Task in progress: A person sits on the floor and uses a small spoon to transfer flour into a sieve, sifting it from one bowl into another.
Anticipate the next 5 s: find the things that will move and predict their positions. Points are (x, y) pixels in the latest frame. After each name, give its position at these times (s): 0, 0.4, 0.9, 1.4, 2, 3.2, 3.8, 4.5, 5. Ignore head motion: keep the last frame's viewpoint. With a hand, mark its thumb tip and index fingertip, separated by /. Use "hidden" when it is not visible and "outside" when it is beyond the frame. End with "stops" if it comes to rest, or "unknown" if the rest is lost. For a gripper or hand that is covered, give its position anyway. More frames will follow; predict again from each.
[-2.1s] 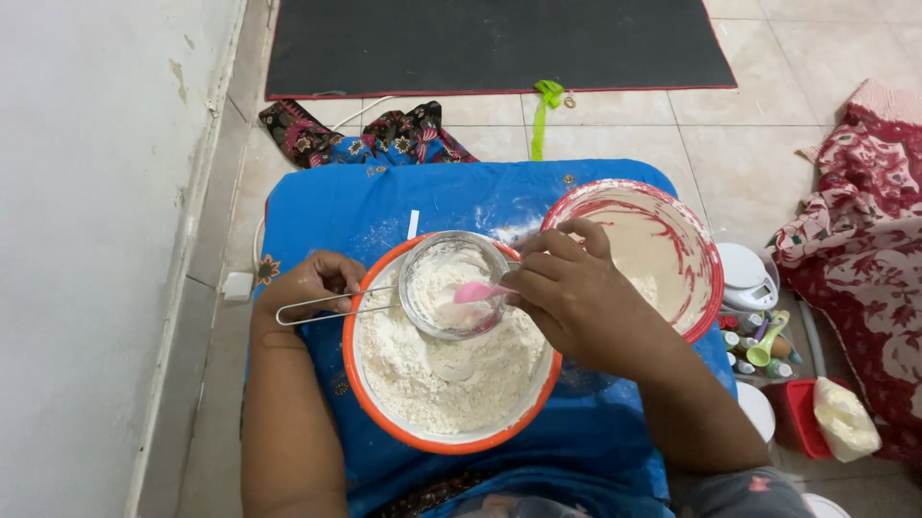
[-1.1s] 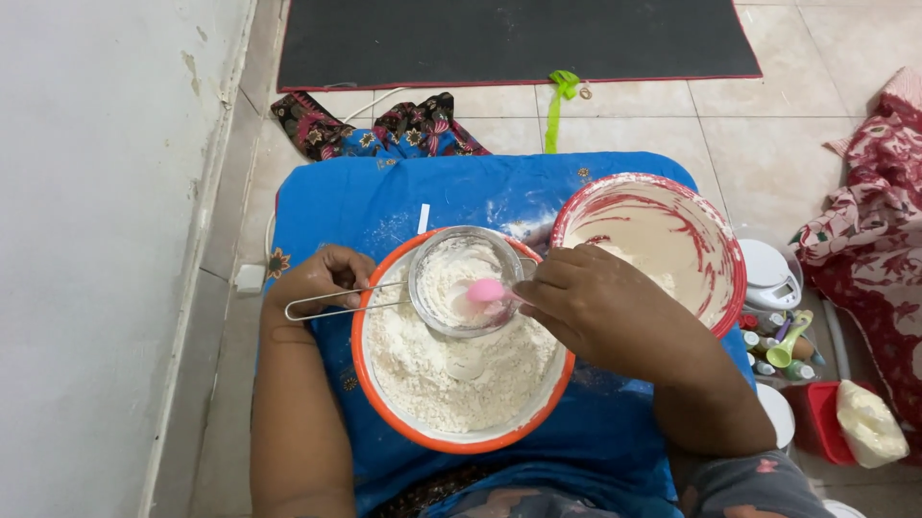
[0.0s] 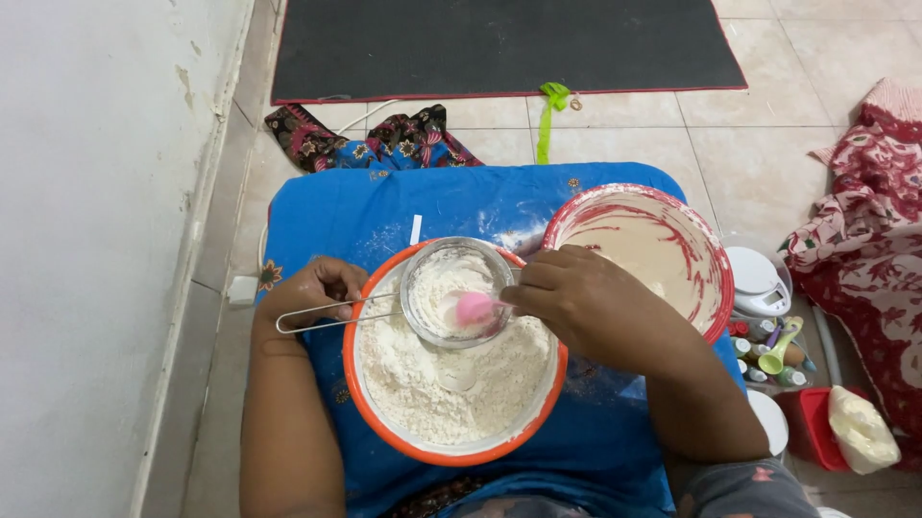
small pink plastic spoon: (481, 307) (470, 307) (468, 307) (472, 309) (470, 308) (470, 306) (480, 305) (469, 299) (446, 292)
right hand: (517, 309)/(513, 300) (521, 305)/(503, 297) (520, 309)/(500, 301) (509, 315)/(506, 307) (532, 314)/(501, 310) (523, 317)/(496, 304) (541, 310)/(506, 302) (526, 318)/(498, 292) (507, 314)/(477, 288)

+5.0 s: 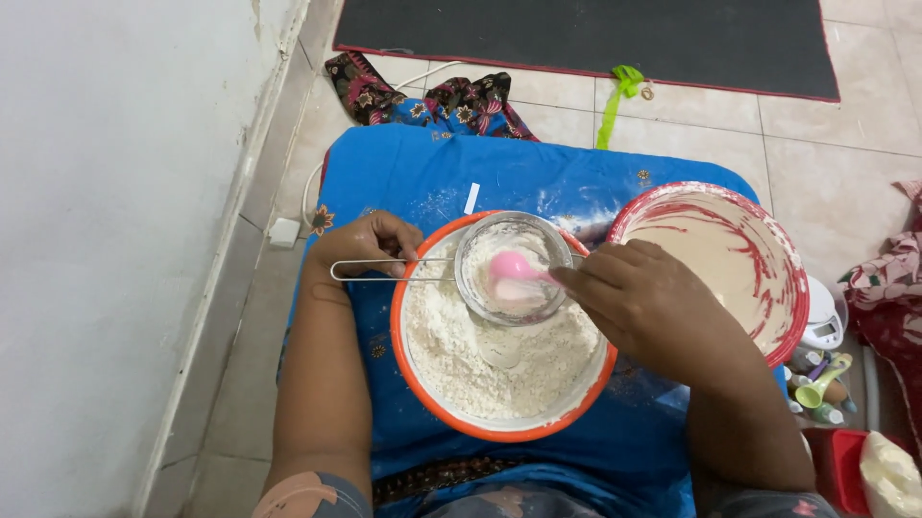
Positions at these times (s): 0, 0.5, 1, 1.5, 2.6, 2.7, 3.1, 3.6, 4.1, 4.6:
small pink plastic spoon: (520, 269) (521, 288) (518, 281) (511, 279) (538, 285) stops
right hand: (580, 302)/(555, 270) (585, 314)/(549, 290) (577, 309)/(547, 283) (579, 314)/(543, 286) (583, 305)/(568, 295) (582, 306)/(567, 297) (589, 302)/(566, 288) (592, 302)/(564, 286) (595, 303)/(570, 289) (597, 306)/(570, 290)

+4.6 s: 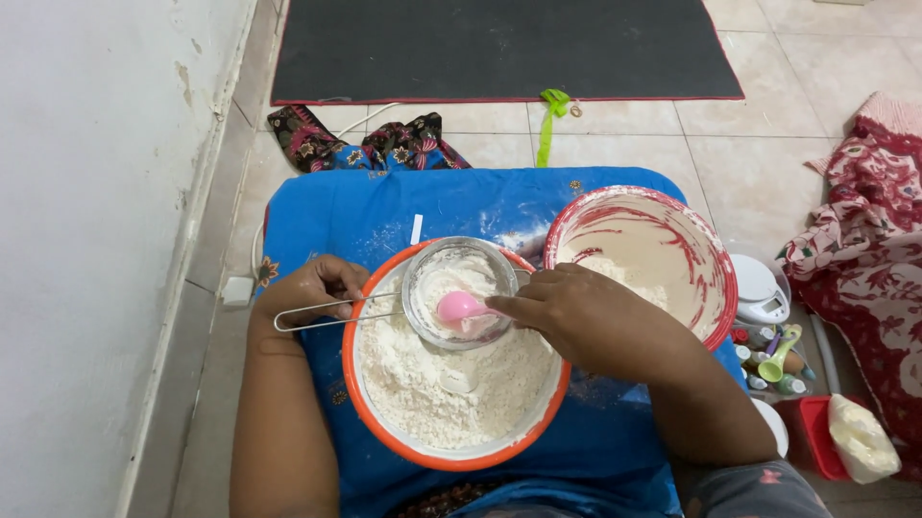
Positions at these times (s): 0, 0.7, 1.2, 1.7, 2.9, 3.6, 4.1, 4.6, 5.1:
small pink plastic spoon: (468, 307) (468, 286) (469, 303) (474, 306) (455, 297) (469, 305) (468, 303) (483, 312) (469, 302)
right hand: (528, 319)/(503, 307) (517, 305)/(500, 298) (521, 313)/(498, 306) (524, 315)/(503, 310) (515, 308)/(487, 306) (515, 309)/(500, 307) (509, 316)/(499, 310) stops

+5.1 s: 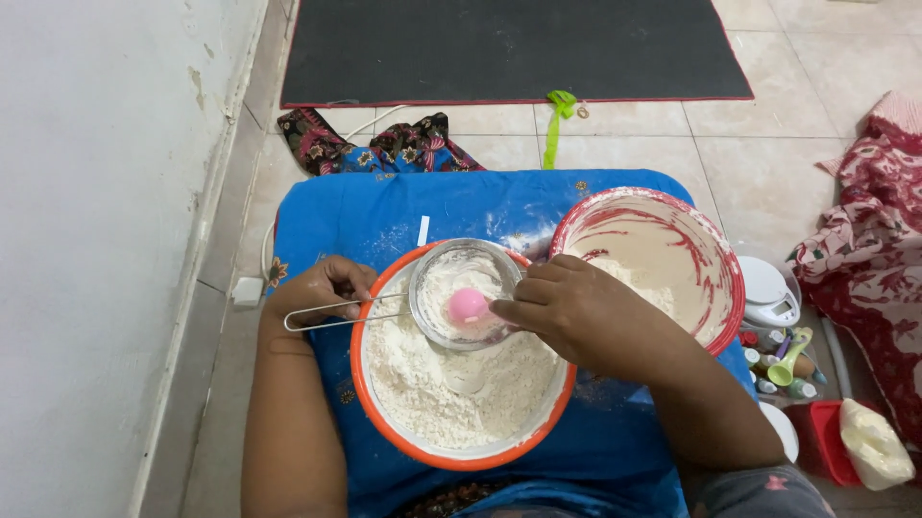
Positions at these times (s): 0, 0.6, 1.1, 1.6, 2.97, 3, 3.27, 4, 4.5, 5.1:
small pink plastic spoon: (474, 305) (473, 307) (470, 307) (467, 306) (471, 313) (473, 315) (495, 321) (464, 310) (497, 299) (452, 315)
left hand: (360, 318)/(363, 298) (360, 322)/(364, 302) (358, 322)/(365, 299) (361, 322)/(366, 300) (361, 321)/(365, 301) (361, 322)/(365, 301) (364, 323)/(367, 304) (366, 323)/(370, 302) (371, 299)/(379, 275) (360, 326)/(366, 306)
right hand: (516, 324)/(507, 315) (515, 325)/(505, 315) (512, 320)/(499, 311) (513, 323)/(498, 313) (520, 318)/(500, 312) (520, 316)/(500, 312) (523, 311)/(510, 307) (515, 323)/(501, 318) (522, 300)/(529, 295) (506, 324)/(493, 318)

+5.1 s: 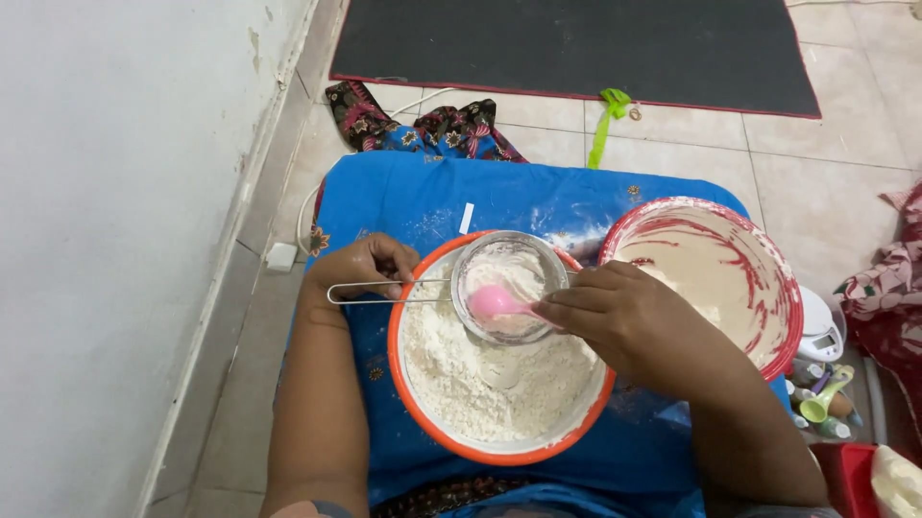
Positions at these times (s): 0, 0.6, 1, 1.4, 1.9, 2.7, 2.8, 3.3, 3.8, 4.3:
small pink plastic spoon: (504, 304) (521, 281) (501, 275) (510, 267) (493, 286) (525, 285) (517, 285) (517, 262) (523, 285) (533, 264)
right hand: (561, 320)/(546, 312) (560, 307)/(560, 294) (558, 307)/(548, 295) (558, 298)/(551, 283) (549, 317)/(540, 304) (563, 309)/(564, 296) (561, 309)/(559, 295) (563, 294)/(558, 279) (572, 312)/(558, 284) (575, 291)/(566, 268)

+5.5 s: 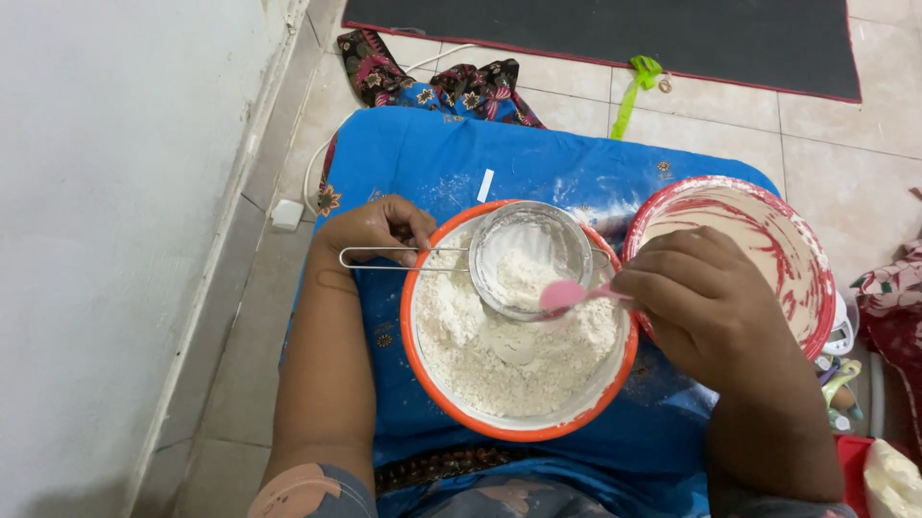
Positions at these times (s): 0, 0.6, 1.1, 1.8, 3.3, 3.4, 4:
small pink plastic spoon: (575, 295) (533, 289) (530, 269) (554, 285) (518, 262) (517, 270) (539, 262)
right hand: (620, 306)/(615, 289) (587, 309)/(575, 286) (588, 296)/(578, 273) (600, 307)/(575, 284) (579, 308)/(555, 274) (575, 314)/(548, 284) (594, 301)/(566, 268)

